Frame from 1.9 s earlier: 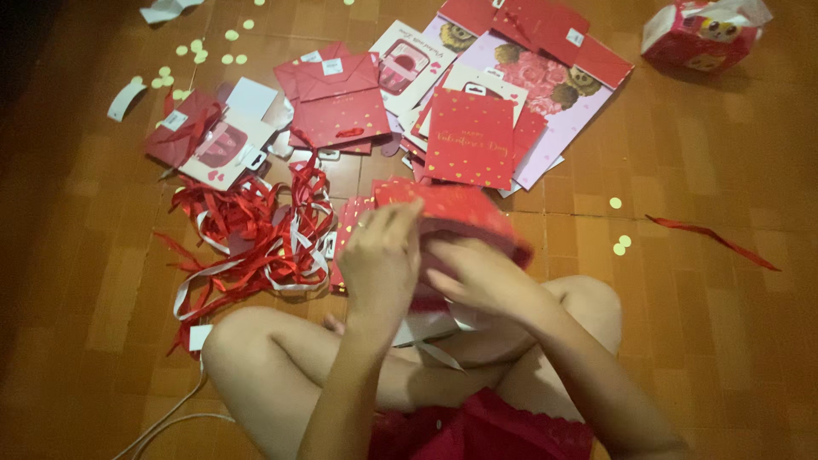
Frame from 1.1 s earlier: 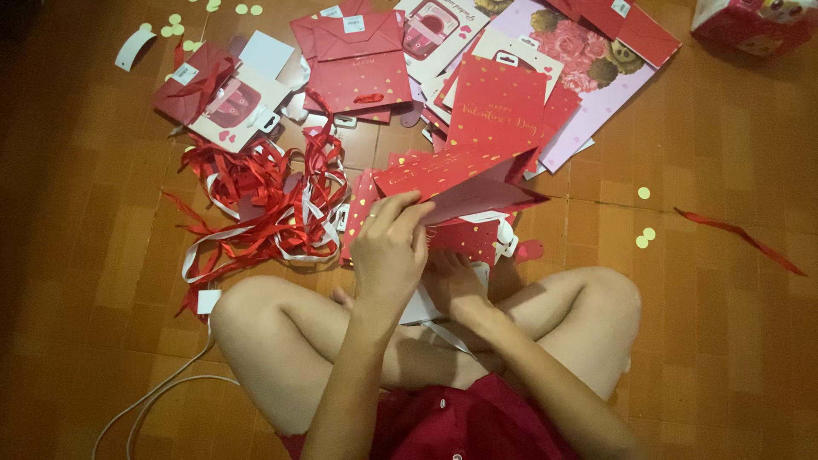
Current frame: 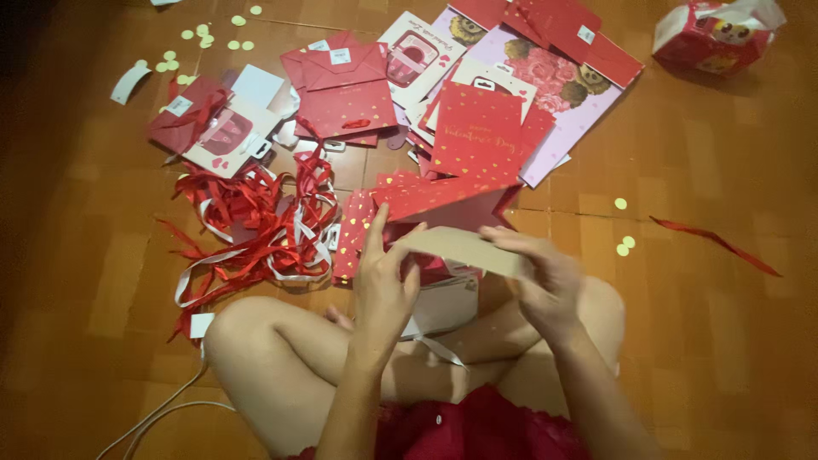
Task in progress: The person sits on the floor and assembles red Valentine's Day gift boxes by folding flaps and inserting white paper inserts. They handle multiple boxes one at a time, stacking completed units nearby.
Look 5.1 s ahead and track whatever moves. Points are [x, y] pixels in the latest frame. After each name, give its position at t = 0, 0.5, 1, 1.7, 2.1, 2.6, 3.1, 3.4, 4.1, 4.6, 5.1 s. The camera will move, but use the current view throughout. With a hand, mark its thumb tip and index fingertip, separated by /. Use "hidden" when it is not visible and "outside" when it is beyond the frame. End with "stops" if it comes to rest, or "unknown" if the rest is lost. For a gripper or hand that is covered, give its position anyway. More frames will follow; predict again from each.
red Valentine's gift bag with gold hearts: [447, 211] [467, 228] [468, 219] [437, 228] [433, 241] [455, 247] [454, 247] [449, 245] [443, 244] [445, 247] [449, 248]
left hand: [409, 265]/[420, 226] [427, 281]/[439, 254] [450, 255]/[434, 234] [428, 301]/[410, 231] [401, 286]/[372, 219] [412, 296]/[405, 223] [414, 295]/[409, 223] [406, 295]/[398, 224] [400, 297]/[391, 230] [404, 293]/[389, 225] [406, 292]/[394, 221]
right hand: [504, 261]/[500, 243] [515, 259]/[514, 256] [493, 257]/[495, 254] [431, 195]/[426, 178] [427, 242]/[422, 224] [413, 259]/[410, 233] [402, 262]/[400, 240] [404, 255]/[405, 235] [398, 245]/[400, 230] stops

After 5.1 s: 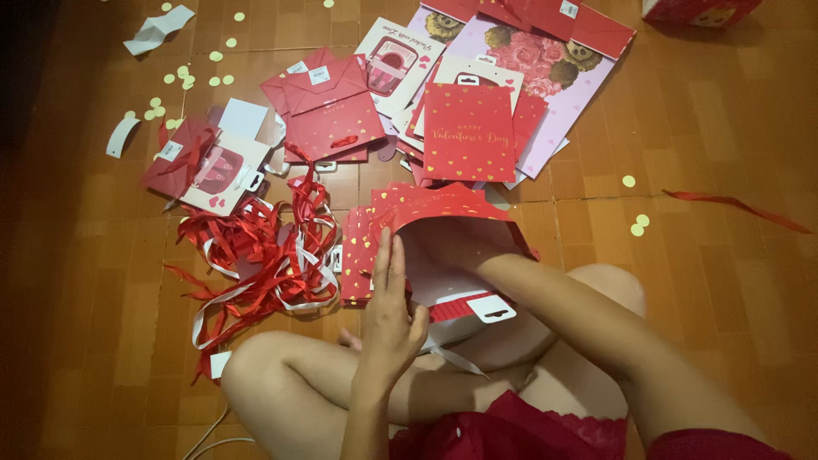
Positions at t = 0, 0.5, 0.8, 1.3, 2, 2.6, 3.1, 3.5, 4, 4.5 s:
red Valentine's gift bag with gold hearts: [455, 252] [449, 245] [448, 226] [437, 209] [412, 208] [476, 122] [475, 133] stops
red Valentine's gift bag with gold hearts: hidden hidden hidden [436, 238] [436, 238] [436, 238] [431, 233] [432, 238] [431, 248] [471, 260]
left hand: [416, 305]/[393, 236] [406, 289]/[388, 225] [404, 249]/[375, 205] [411, 245]/[367, 189] [398, 245]/[367, 228] [429, 263]/[423, 239] [450, 280]/[442, 252] [439, 253]/[419, 228] [430, 258]/[417, 231] [473, 287]/[474, 275]
right hand: [410, 252]/[408, 241] [406, 274]/[400, 256] [530, 234]/[537, 177] [475, 219]/[479, 169] [450, 221]/[458, 212] [521, 161]/[543, 135] [468, 233]/[484, 207] [470, 240]/[468, 231] [469, 281]/[454, 266] [479, 285]/[485, 280]

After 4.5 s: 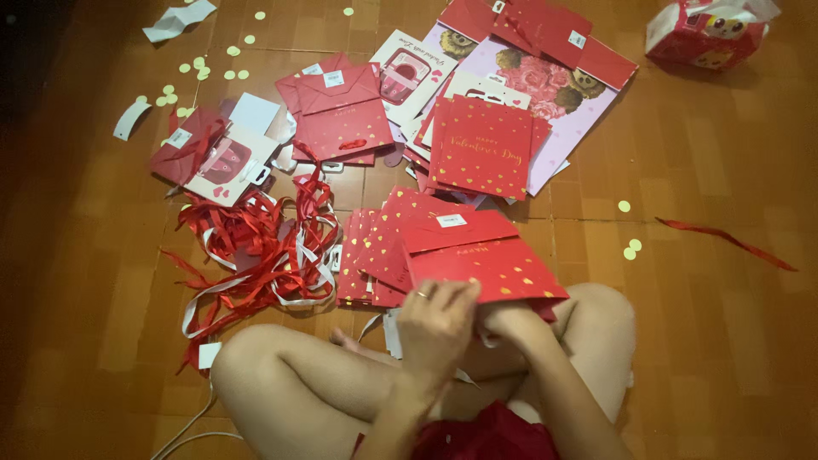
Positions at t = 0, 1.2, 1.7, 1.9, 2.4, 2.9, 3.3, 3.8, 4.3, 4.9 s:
red Valentine's gift bag with gold hearts: [479, 262] [461, 240] [460, 241] [455, 243] [452, 247] [452, 255] [455, 259] [452, 258] [434, 262] [467, 269]
white and gray cardboard insert: [435, 327] [435, 327] [435, 327] [435, 327] [435, 327] [437, 340] [474, 327] [468, 304] [471, 261] hidden
left hand: [469, 296]/[471, 285] [408, 258]/[410, 258] [404, 265]/[416, 258] [402, 266]/[413, 258] [403, 266]/[414, 249] [410, 284]/[424, 238] [411, 299]/[430, 244] [414, 283]/[427, 240] [415, 291]/[443, 236] [413, 293]/[440, 238]
right hand: [472, 297]/[478, 293] [458, 357]/[453, 350] [441, 332]/[429, 301] [441, 330]/[433, 305] [443, 320]/[436, 301] [439, 352]/[437, 337] [538, 328]/[533, 314] [522, 301]/[518, 281] [511, 282]/[512, 273] [435, 263]/[429, 254]

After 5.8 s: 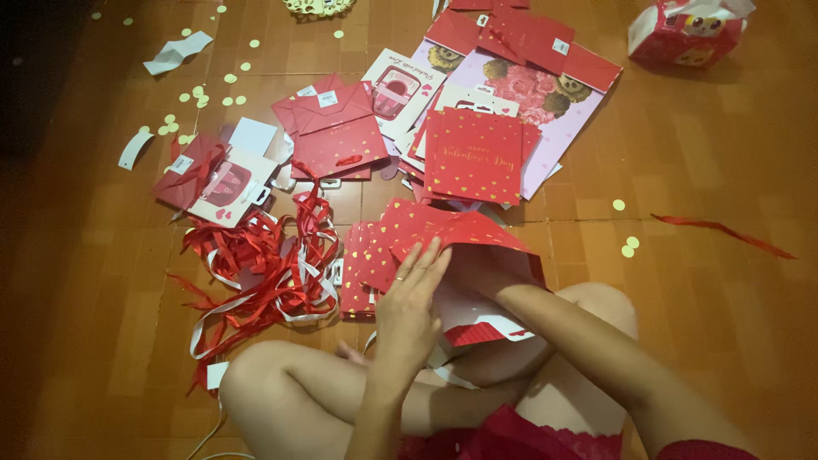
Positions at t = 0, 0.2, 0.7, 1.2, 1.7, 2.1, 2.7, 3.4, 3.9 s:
red Valentine's gift bag with gold hearts: [470, 271] [475, 272] [476, 269] [468, 261] [436, 246] [429, 268] [416, 239] [462, 161] [462, 161]
left hand: [423, 307]/[446, 247] [430, 306]/[451, 246] [439, 301]/[459, 253] [409, 289]/[421, 239] [439, 284]/[361, 228] [406, 272]/[374, 237] [395, 273]/[353, 250] [424, 292]/[419, 267] [433, 303]/[425, 271]
right hand: [435, 274]/[431, 264] [437, 269]/[434, 258] [449, 268]/[446, 256] [450, 291]/[448, 272] [478, 270]/[517, 202] [462, 274]/[461, 242] [462, 261]/[468, 254] [487, 237]/[491, 228] [461, 257]/[466, 245]

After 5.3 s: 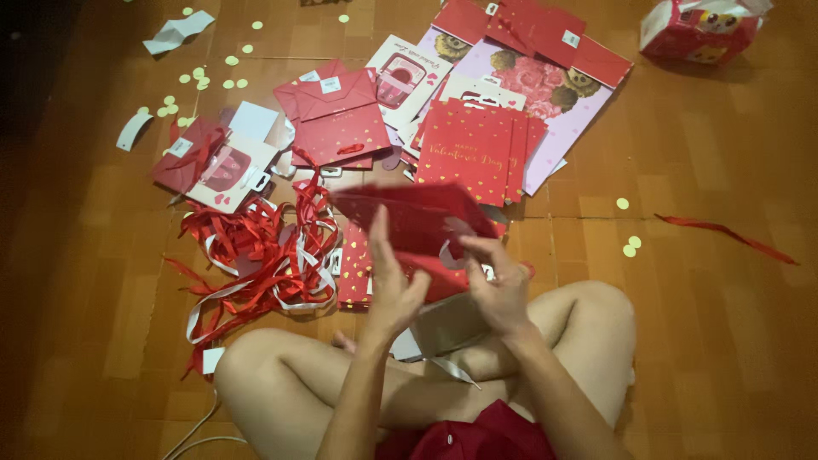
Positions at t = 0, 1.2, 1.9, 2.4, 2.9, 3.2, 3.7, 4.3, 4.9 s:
red Valentine's gift bag with gold hearts: [419, 230] [474, 260] [445, 249] [450, 248] [445, 249] [447, 250] [455, 260] [461, 262] [463, 260]
white and gray cardboard insert: [451, 323] [451, 323] [451, 323] [451, 323] [446, 330] [478, 386] [486, 277] hidden hidden
left hand: [421, 273]/[381, 212] [460, 291]/[466, 272] [403, 254]/[408, 227] [397, 259]/[408, 240] [399, 279]/[402, 227] [401, 281]/[408, 229] [408, 287]/[414, 231] [419, 285]/[428, 228] [420, 287]/[441, 234]
right hand: [469, 263]/[466, 244] [467, 288]/[461, 279] [445, 276]/[435, 270] [449, 337]/[438, 320] [459, 322]/[448, 309] [531, 355]/[516, 342] [516, 281]/[512, 261] [481, 272]/[479, 260] [446, 284]/[441, 278]

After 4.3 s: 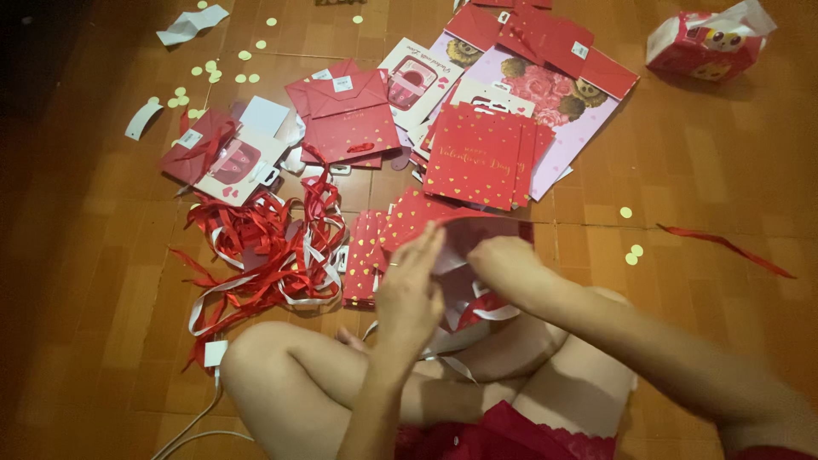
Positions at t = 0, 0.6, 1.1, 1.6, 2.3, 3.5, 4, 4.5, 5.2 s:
red Valentine's gift bag with gold hearts: [467, 264] [469, 262] [466, 262] [468, 253] [464, 285] [467, 283] [468, 287] [465, 286] [465, 278]
left hand: [425, 285]/[437, 228] [427, 287]/[450, 234] [422, 284]/[444, 230] [435, 261]/[422, 227] [421, 285]/[419, 247] [415, 309]/[420, 252] [412, 308]/[420, 254] [409, 310]/[417, 257] [400, 294]/[396, 234]
right hand: [484, 276]/[483, 263] [448, 286]/[443, 280] [443, 279]/[438, 274] [449, 265]/[437, 258] [473, 328]/[480, 336] [434, 272]/[435, 265] [434, 282]/[431, 271] [438, 287]/[431, 271] [570, 284]/[561, 277]

